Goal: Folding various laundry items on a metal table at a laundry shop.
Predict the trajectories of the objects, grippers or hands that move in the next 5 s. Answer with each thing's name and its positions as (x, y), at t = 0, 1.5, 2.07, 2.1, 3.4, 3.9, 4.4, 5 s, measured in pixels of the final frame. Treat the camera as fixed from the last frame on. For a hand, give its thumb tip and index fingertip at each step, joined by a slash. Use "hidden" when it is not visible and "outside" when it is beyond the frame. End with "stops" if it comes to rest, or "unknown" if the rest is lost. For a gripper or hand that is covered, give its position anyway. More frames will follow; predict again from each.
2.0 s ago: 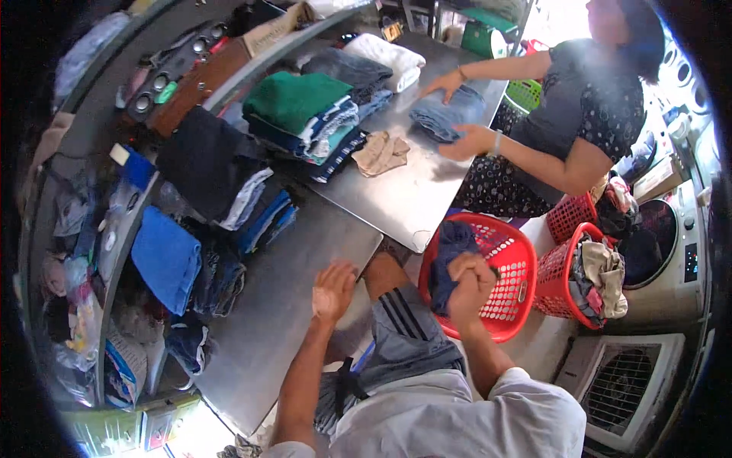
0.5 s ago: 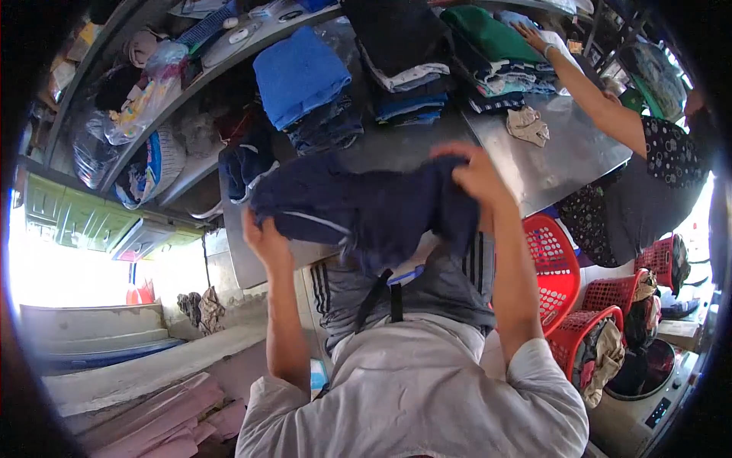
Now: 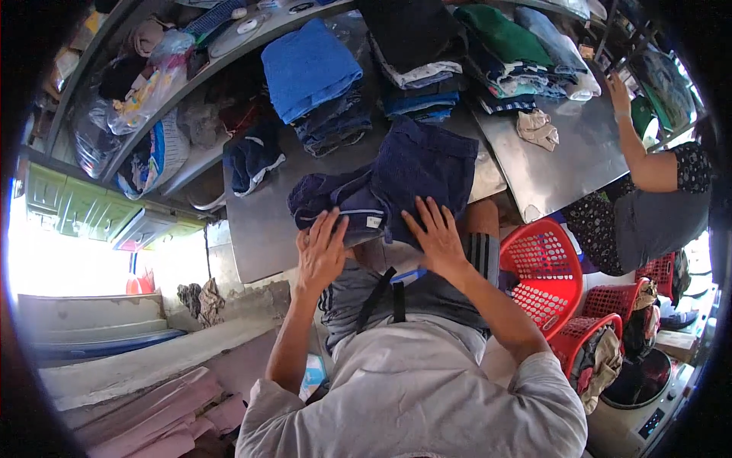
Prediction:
navy blue shorts: (389, 189) (366, 191) (362, 190) (363, 190) (441, 235) (376, 196) (373, 197) (364, 175)
left hand: (336, 243)/(342, 218) (327, 252)/(324, 229) (295, 223)/(296, 205) (296, 225)/(297, 208) (383, 237)/(369, 178) (285, 209)/(279, 207) (362, 255)/(346, 256) (268, 197)/(271, 200)
right hand: (420, 240)/(406, 211) (417, 243)/(406, 208) (421, 219)/(415, 211) (419, 217)/(415, 211) (514, 267)/(482, 206) (447, 177)/(456, 148) (451, 192)/(453, 193) (466, 144)/(461, 152)

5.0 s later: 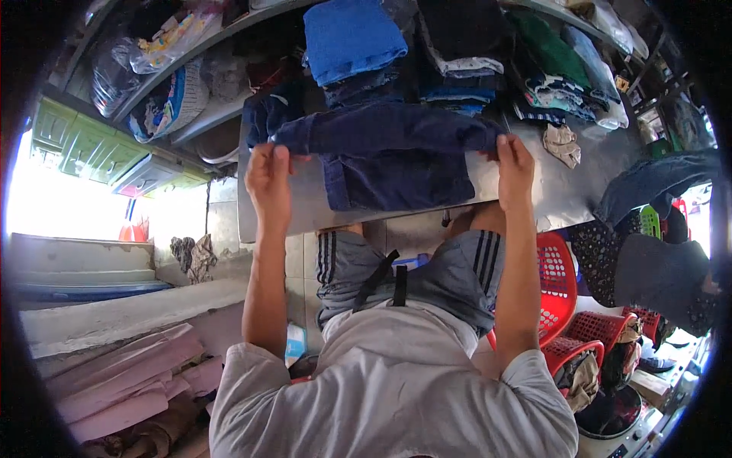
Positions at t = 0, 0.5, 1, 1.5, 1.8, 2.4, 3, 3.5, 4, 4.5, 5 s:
navy blue shorts: (391, 151) (393, 162) (392, 170) (384, 165) (387, 165) (412, 183) (411, 166) (365, 16) (354, 27) (354, 19) (354, 19)
blue printed long-sleeve shirt: hidden hidden hidden hidden hidden hidden hidden hidden hidden (498, 286) (481, 290)
left hand: (287, 156)/(290, 160) (337, 197)/(336, 179) (312, 126)/(313, 114) (347, 201)/(344, 171) (357, 243)/(357, 215) (370, 180)/(356, 161) (403, 200)/(415, 168) (318, 12)/(331, 16) (322, 15)/(326, 27) (434, 134)/(439, 118) (483, 191)/(495, 171)
right hand: (496, 142)/(488, 149) (456, 193)/(443, 168) (470, 117)/(473, 89) (411, 185)/(406, 158) (369, 241)/(359, 208) (448, 194)/(447, 187) (456, 164)/(450, 165) (422, 37)/(433, 23) (405, 28)/(429, 15) (511, 308)/(514, 304) (466, 296)/(466, 299)

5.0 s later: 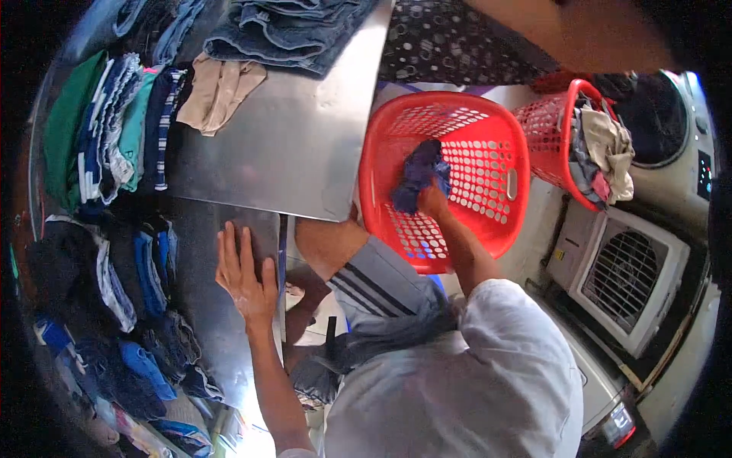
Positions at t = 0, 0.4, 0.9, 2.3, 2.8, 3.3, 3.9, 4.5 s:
blue printed long-sleeve shirt: (421, 174) (418, 177) (399, 357) (254, 341) (225, 361) (241, 316) (172, 411) outside
left hand: (268, 256)/(244, 227) (270, 256)/(246, 227) (286, 255)/(262, 229) (268, 400)/(260, 399) (193, 444)/(189, 441) (259, 346)/(265, 351) unknown
right hand: (418, 200)/(422, 198) (401, 199)/(409, 199) (471, 444)/(464, 400) (261, 282)/(240, 293) (232, 297)/(219, 281) (274, 249)/(252, 238) unknown

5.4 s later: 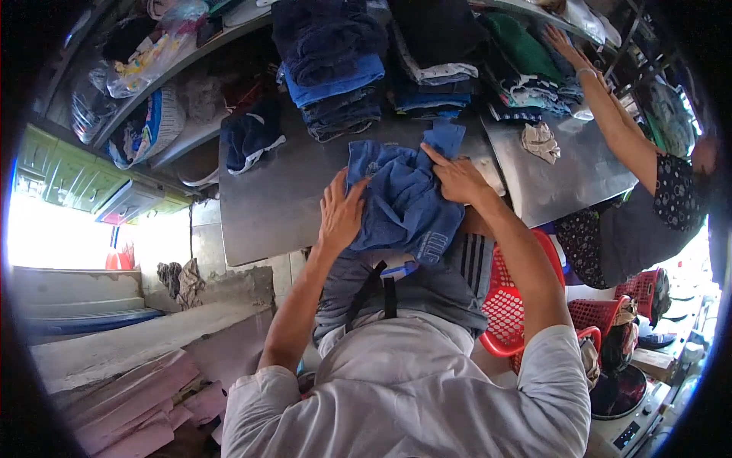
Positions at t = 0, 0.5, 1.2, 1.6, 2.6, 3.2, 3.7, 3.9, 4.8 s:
blue printed long-sleeve shirt: (400, 200) (396, 200) (430, 192) (447, 99) (391, 190) (392, 186) (376, 183) (373, 179) (374, 186)
left hand: (361, 202)/(363, 189) (353, 201)/(337, 189) (309, 154)/(295, 122) (303, 149)/(308, 132) (343, 197)/(330, 173) (407, 228)/(413, 188) (403, 236)/(391, 203) (403, 233)/(396, 199) (331, 152)/(325, 151)
right hand: (446, 180)/(439, 173) (438, 178)/(431, 173) (532, 181)/(524, 165) (542, 173)/(546, 156) (431, 157)/(434, 136) (484, 241)/(481, 229) (389, 186)/(391, 170) (414, 209)/(417, 200) (396, 188)/(398, 172)

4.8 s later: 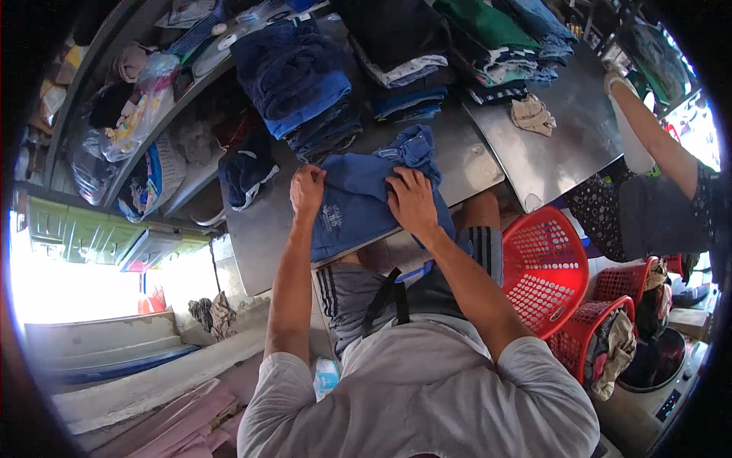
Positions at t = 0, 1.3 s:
left hand: (324, 172)/(319, 171) (394, 227)/(395, 195)
right hand: (393, 195)/(391, 179) (445, 259)/(452, 244)

